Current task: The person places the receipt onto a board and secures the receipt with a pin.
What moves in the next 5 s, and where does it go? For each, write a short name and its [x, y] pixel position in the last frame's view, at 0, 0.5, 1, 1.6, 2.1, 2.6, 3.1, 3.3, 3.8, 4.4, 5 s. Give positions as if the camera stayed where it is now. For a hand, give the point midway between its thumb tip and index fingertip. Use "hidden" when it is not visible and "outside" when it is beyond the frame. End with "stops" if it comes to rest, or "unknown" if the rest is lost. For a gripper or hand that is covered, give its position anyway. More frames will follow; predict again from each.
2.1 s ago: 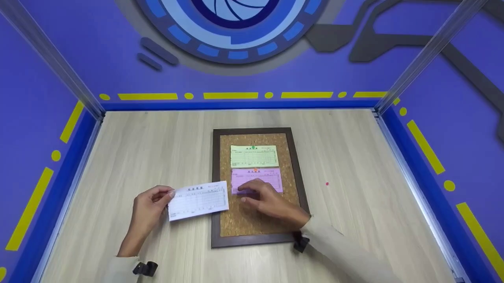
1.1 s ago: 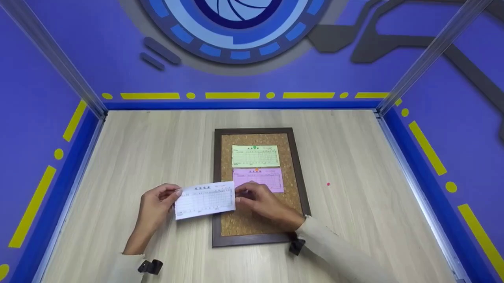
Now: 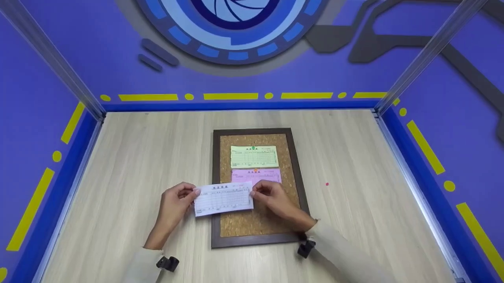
white paper receipt: [224, 199] [234, 196] [246, 197] [257, 202] [259, 209] stops
left hand: [203, 193] [213, 189] [224, 192] [234, 197] [235, 201] stops
right hand: [255, 197] [265, 196] [276, 198] [286, 203] [287, 210] stops

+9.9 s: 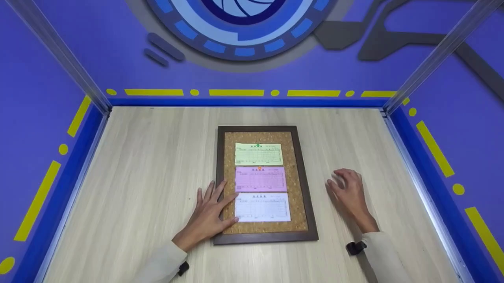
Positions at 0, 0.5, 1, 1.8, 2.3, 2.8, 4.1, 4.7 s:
red push pin: [332, 182] [332, 182] [333, 182] [334, 183] [335, 183] [329, 181] [310, 181] [304, 181]
right hand: [334, 180] [335, 184] [334, 187] [335, 187] [335, 187] [330, 183] [311, 183] [305, 185]

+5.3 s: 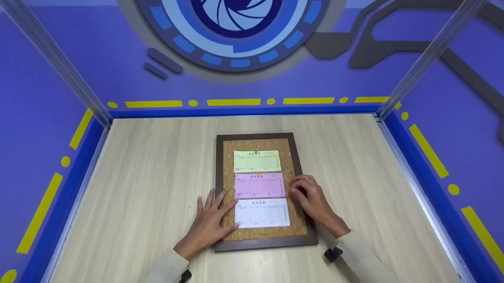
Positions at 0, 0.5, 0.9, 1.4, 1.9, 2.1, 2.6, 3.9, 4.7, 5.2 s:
red push pin: [291, 188] [282, 191] [275, 195] [268, 198] [265, 197] [264, 197] [261, 199] stops
right hand: [294, 192] [285, 196] [277, 197] [271, 201] [268, 200] stops

